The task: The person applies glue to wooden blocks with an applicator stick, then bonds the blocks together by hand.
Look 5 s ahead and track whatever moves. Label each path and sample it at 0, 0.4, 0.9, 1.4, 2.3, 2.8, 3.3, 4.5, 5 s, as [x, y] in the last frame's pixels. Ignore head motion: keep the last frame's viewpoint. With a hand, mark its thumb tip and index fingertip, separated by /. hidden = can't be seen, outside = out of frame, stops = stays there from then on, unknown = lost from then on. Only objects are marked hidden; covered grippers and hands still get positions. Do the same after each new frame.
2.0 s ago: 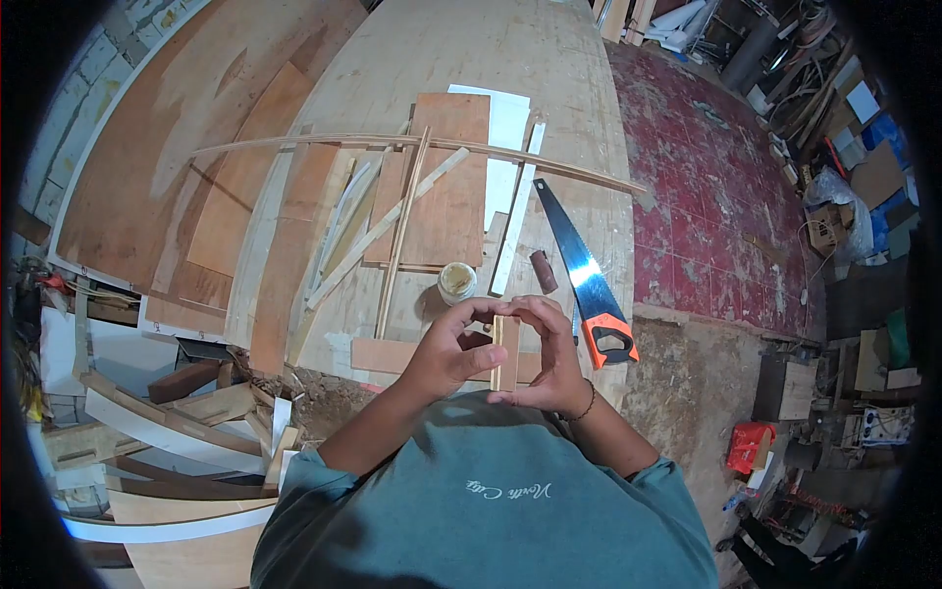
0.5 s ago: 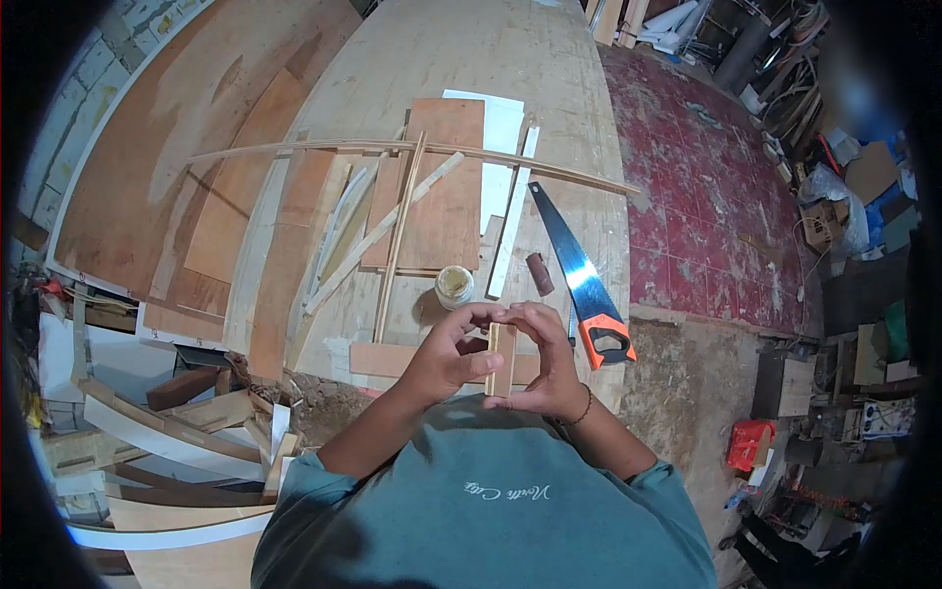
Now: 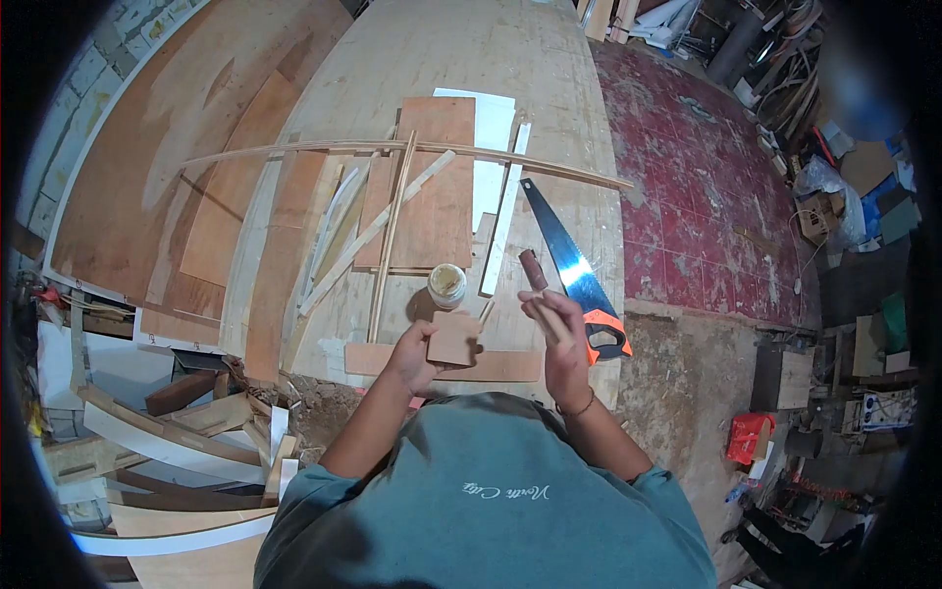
square plywood block: [453, 339] [437, 370] hidden hidden hidden hidden hidden hidden hidden
short narrow wooden block: [549, 321] [542, 327] [525, 339] [443, 331] [413, 304] [412, 301] [411, 298] hidden hidden
wooden glue applicator stick: hidden hidden hidden [503, 322] [453, 277] [454, 284] [476, 275] [460, 279] [451, 271]
left hand: [442, 330]/[465, 316] [443, 359]/[432, 350] [466, 346]/[452, 324] [458, 345]/[459, 324] [439, 315]/[417, 299] [458, 302]/[435, 266] [433, 298]/[407, 278] [452, 301]/[432, 273] [448, 299]/[430, 273]
right hand: [537, 342]/[540, 290] [557, 321]/[546, 317] [522, 341]/[527, 331] [492, 330]/[496, 306] [463, 277]/[464, 272] [463, 287]/[461, 278] [496, 275]/[501, 272] [474, 277]/[477, 273] [454, 267]/[466, 264]

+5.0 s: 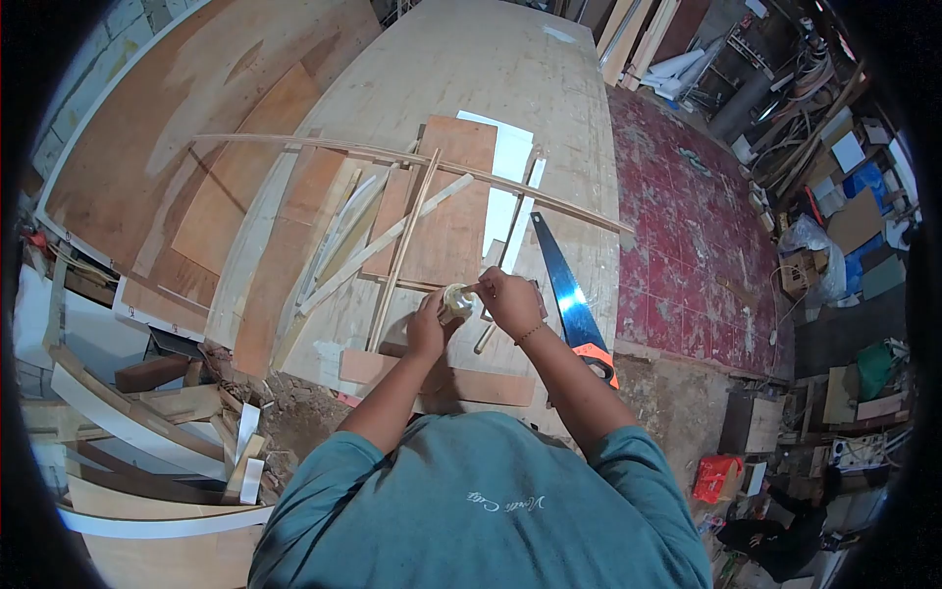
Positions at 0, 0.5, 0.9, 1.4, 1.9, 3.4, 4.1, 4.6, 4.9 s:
short narrow wooden block: hidden hidden hidden hidden [416, 346] [505, 376] [482, 349] [439, 353] [463, 371]
wooden glue applicator stick: [473, 290] [471, 293] [473, 294] [481, 288] [499, 299] [551, 391] [561, 366] [525, 319] [499, 303]
left hand: [459, 317]/[445, 290] [459, 318]/[447, 291] [459, 319]/[445, 291] [459, 319]/[445, 289] [422, 331]/[422, 325] [493, 396]/[501, 332] [478, 360]/[489, 323] [432, 352]/[437, 340] [458, 374]/[468, 359]
right hand: [476, 287]/[487, 285] [472, 286]/[491, 289] [480, 285]/[495, 288] [493, 276]/[502, 279] [527, 293]/[527, 299] [597, 413]/[601, 396] [591, 398]/[573, 382] [533, 359]/[526, 356] [470, 375]/[491, 349]

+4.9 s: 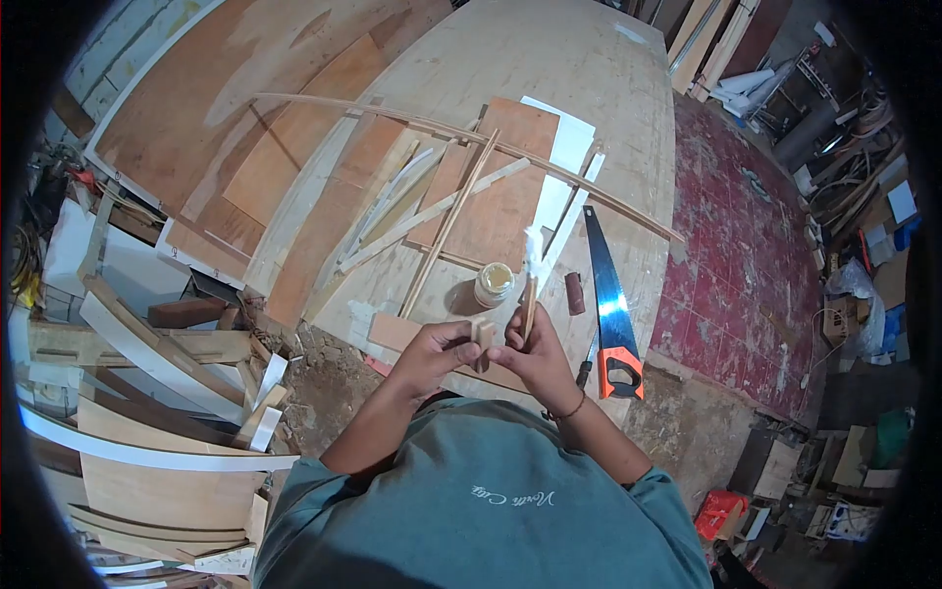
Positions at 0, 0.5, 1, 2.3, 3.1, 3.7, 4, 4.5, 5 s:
square plywood block: hidden hidden hidden [498, 311] [526, 310] [535, 305] [534, 308] [532, 315] [539, 316]
short narrow wooden block: [483, 345] [421, 327] [458, 324] [477, 304] [501, 291] [507, 287] [506, 294] [502, 301] [515, 299]
wooden glue applicator stick: [531, 283] [542, 275] [547, 316] [511, 276] stops
left hand: [477, 347]/[491, 335] [425, 328]/[430, 324] [467, 331]/[465, 323] [493, 349]/[481, 290] [508, 302]/[499, 282] [511, 296]/[511, 276] [505, 293]/[508, 282] [503, 298]/[502, 295] [516, 309]/[516, 290]
right hand: [489, 349]/[515, 327] [543, 311]/[541, 321] [555, 347]/[552, 354] [501, 317]/[492, 309] [519, 342]/[524, 305] [527, 342]/[535, 302] [532, 341]/[534, 305] [530, 343]/[529, 310] [536, 342]/[535, 312]

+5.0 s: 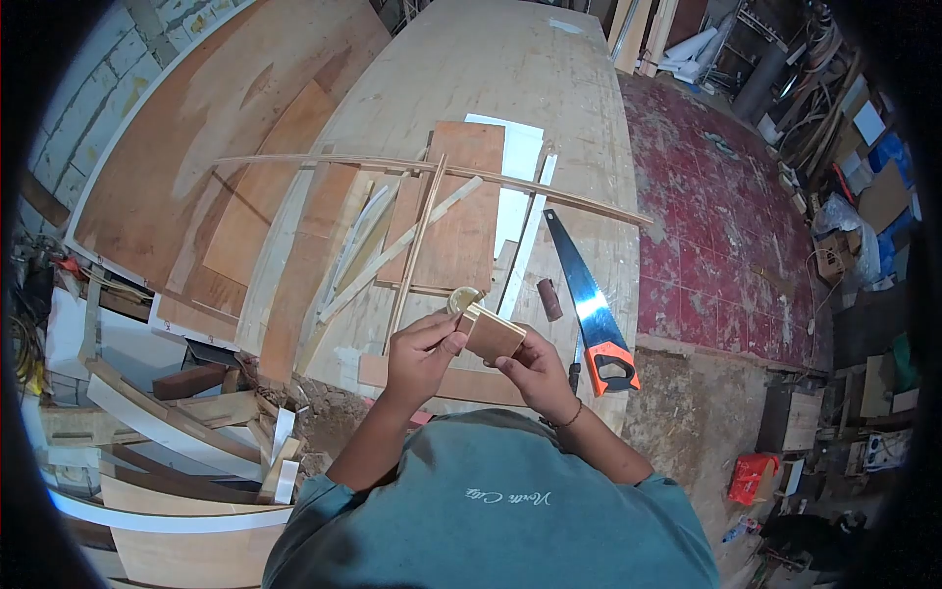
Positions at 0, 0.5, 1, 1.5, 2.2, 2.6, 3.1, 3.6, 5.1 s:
square plywood block: [496, 336] [498, 340] [496, 338] [493, 352] [493, 363] [490, 374] [491, 383] [482, 392] [486, 401]
short narrow wooden block: [465, 325] [468, 336] [462, 335] [444, 367] [446, 378] [440, 384] [440, 389] [449, 400] hidden
left hand: [466, 335]/[466, 316] [466, 349]/[463, 325] [475, 348]/[462, 325] [473, 375]/[467, 347] [473, 389]/[466, 357] [478, 395]/[469, 359] [478, 402]/[471, 364] [482, 414]/[473, 383] [475, 412]/[479, 380]
right hand: [497, 362]/[492, 333] [498, 363]/[492, 335] [496, 353]/[495, 319] [508, 363]/[506, 329] [513, 371]/[509, 340] [507, 387]/[507, 346] [505, 401]/[514, 363] [497, 395]/[498, 363] [491, 420]/[490, 390]

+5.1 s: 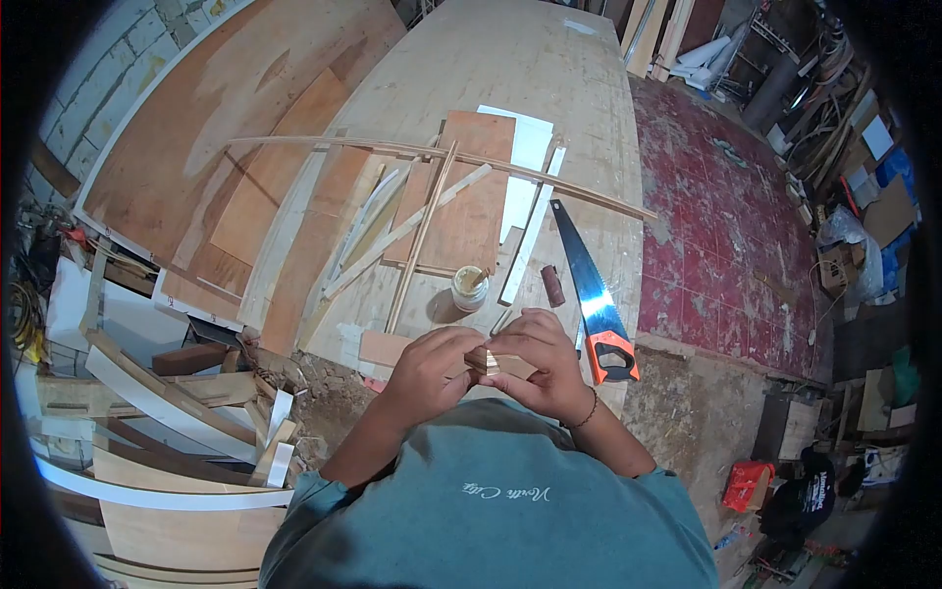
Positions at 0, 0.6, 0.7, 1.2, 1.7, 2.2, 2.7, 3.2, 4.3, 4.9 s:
square plywood block: [487, 361] [487, 328] [483, 324] [481, 300] [476, 295] [477, 290] [480, 328] [464, 341] [438, 318] [443, 303]
short narrow wooden block: hidden [464, 332] [461, 332] [458, 320] [476, 323] [476, 318] [456, 335] [454, 345] [424, 323] [420, 311]
left hand: [475, 374]/[481, 340] [469, 338]/[474, 323] [466, 331]/[473, 317] [455, 320]/[457, 296] [458, 325]/[460, 312] [463, 323]/[466, 305] [458, 331]/[459, 322] [456, 328]/[459, 320] [427, 314]/[428, 306] [425, 312]/[426, 297]
right hand: [491, 380]/[492, 348] [471, 365]/[476, 320] [470, 368]/[475, 325] [473, 354]/[474, 323] [489, 325]/[494, 322] [488, 324]/[494, 319] [488, 318]/[485, 299] [456, 366]/[443, 302] [429, 350]/[414, 280] [459, 293]/[455, 284]

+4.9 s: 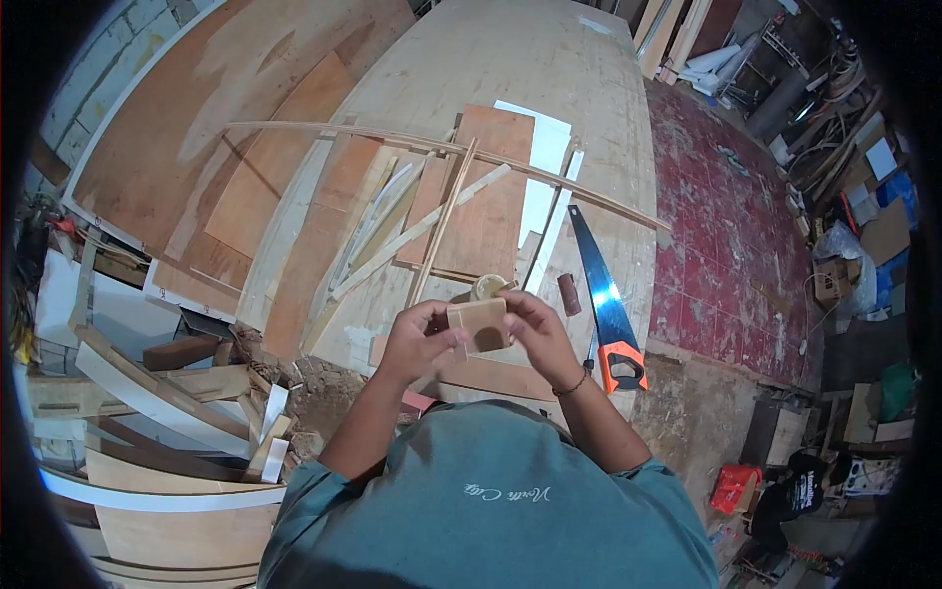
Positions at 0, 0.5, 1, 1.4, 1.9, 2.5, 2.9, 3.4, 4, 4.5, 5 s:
square plywood block: [483, 325] [476, 330] [480, 334] [477, 337] [466, 340] [452, 342] [446, 329] [441, 326] [432, 321] [455, 296] [494, 309]
short narrow wooden block: [458, 333] [451, 336] [458, 340] [457, 341] [453, 341] [437, 343] [443, 326] [436, 325] [425, 323] [442, 285] [485, 309]
wooden glue applicator stick: [503, 287] [503, 287] [503, 287] [503, 287] [503, 287] [503, 287] [502, 287] [503, 300] [515, 303] [529, 300] [554, 330]
left hand: [463, 334]/[462, 316] [453, 328]/[456, 320] [464, 343]/[462, 326] [460, 340]/[459, 329] [457, 335]/[459, 328] [444, 338]/[440, 331] [449, 322]/[435, 312] [439, 320]/[433, 315] [431, 322]/[433, 312] [434, 287]/[440, 267] [477, 315]/[489, 279]
right hand: [502, 316]/[496, 305] [504, 328]/[498, 305] [497, 331]/[490, 321] [482, 362]/[477, 304] [458, 367]/[455, 313] [511, 300]/[532, 268] [503, 289]/[507, 284] [513, 311]/[510, 301] [531, 320]/[537, 319] [549, 324]/[546, 319] [592, 355]/[584, 348]

